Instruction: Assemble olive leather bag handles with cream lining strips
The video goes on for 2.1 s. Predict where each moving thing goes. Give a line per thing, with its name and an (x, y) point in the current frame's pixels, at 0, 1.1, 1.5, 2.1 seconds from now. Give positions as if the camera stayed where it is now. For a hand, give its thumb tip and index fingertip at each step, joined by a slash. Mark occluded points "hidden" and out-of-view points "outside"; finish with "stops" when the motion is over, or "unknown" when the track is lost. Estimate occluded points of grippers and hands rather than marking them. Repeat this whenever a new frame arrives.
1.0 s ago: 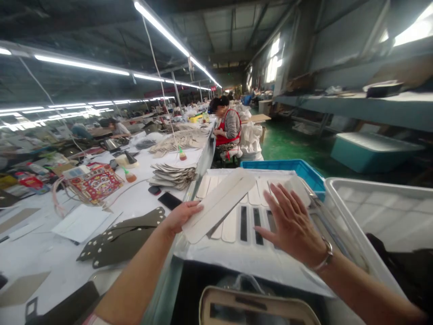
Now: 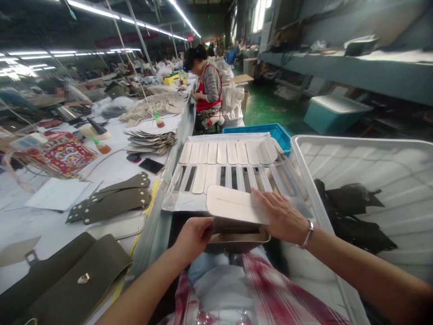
cream lining strip: (238, 206) (219, 229) (222, 232) (213, 227)
olive leather bag body: (237, 240) (220, 245) (224, 251) (215, 243)
left hand: (212, 229)/(216, 229) (185, 232)/(183, 219) (187, 235)/(192, 219) (201, 220)/(196, 204)
right hand: (259, 220)/(253, 190) (240, 235)/(228, 218) (246, 244)/(229, 222) (239, 241)/(222, 218)

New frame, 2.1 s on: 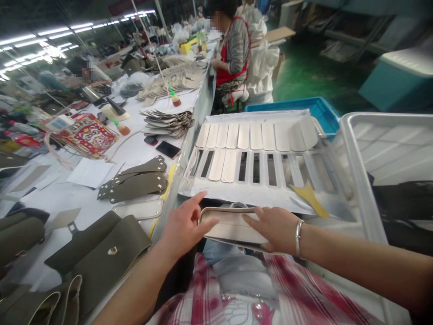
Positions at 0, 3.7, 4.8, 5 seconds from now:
cream lining strip: (233, 226) (254, 229) (247, 229) (250, 230)
olive leather bag body: (233, 236) (252, 234) (243, 234) (248, 235)
left hand: (221, 220)/(215, 199) (204, 226)/(200, 235) (204, 222)/(201, 232) (204, 221)/(201, 231)

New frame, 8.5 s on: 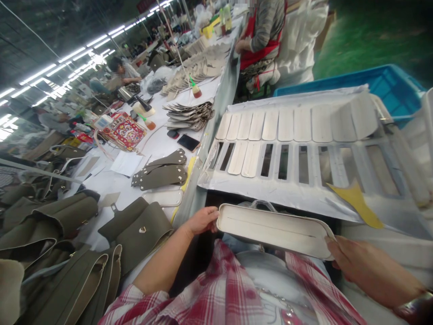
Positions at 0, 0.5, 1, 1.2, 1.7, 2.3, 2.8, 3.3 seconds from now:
cream lining strip: (273, 231) (272, 229) (264, 229) (262, 228) (261, 227) (261, 227) (260, 225) (267, 228)
olive leather bag body: (272, 241) (271, 241) (264, 235) (262, 235) (261, 234) (261, 233) (260, 231) (267, 239)
left hand: (220, 212)/(217, 218) (225, 212)/(218, 218) (297, 268)/(308, 247) (305, 269)/(315, 246) (306, 275)/(311, 244) (307, 279)/(311, 244) (309, 281)/(313, 241) (210, 205)/(208, 210)

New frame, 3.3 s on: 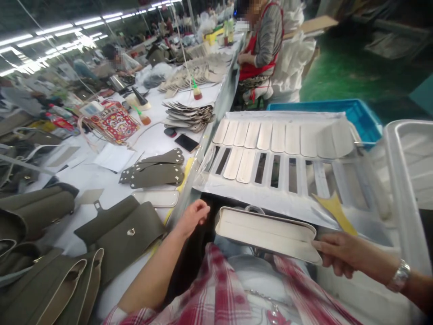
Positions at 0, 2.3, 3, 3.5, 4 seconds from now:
cream lining strip: (267, 234) (275, 248) (270, 241) (269, 240) (266, 237)
olive leather bag body: (266, 244) (281, 243) (274, 234) (269, 233) (264, 230)
left hand: (214, 208)/(210, 212) (290, 238)/(293, 231) (265, 229)/(275, 222) (252, 226)/(266, 222) (229, 219)/(242, 216)
right hand: (309, 242)/(326, 259) (312, 236)/(303, 239) (295, 230)/(283, 226) (272, 223)/(261, 224) (246, 215)/(237, 214)

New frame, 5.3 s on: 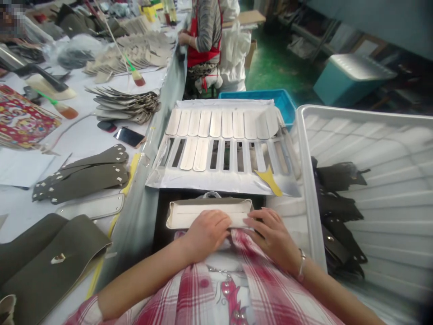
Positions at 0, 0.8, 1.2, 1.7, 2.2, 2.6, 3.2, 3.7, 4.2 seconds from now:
left hand: (228, 233)/(233, 223) (229, 229)/(231, 229) (231, 226)/(231, 227) (230, 224)/(231, 224) (217, 221)/(213, 222) (214, 219)/(212, 218) (196, 219)/(194, 221) (191, 221)/(190, 218) (170, 220)/(170, 222)
right hand: (250, 227)/(246, 222) (249, 227)/(246, 223) (247, 223)/(247, 227) (243, 221)/(247, 239) (233, 218)/(228, 233) (223, 219)/(217, 234) (211, 219)/(203, 232) (199, 221)/(192, 233) (188, 219)/(183, 232)

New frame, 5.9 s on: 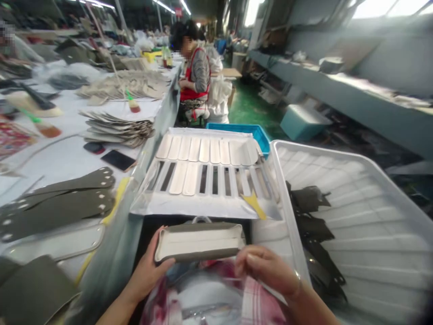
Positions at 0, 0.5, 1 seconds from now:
cream lining strip: (201, 242) (207, 239) (215, 238)
olive leather bag body: (202, 252) (207, 249) (216, 248)
left hand: (175, 253)/(164, 226) (177, 250)/(167, 226) (218, 224)/(222, 215)
right hand: (247, 247)/(238, 256) (257, 208)/(260, 208) unknown

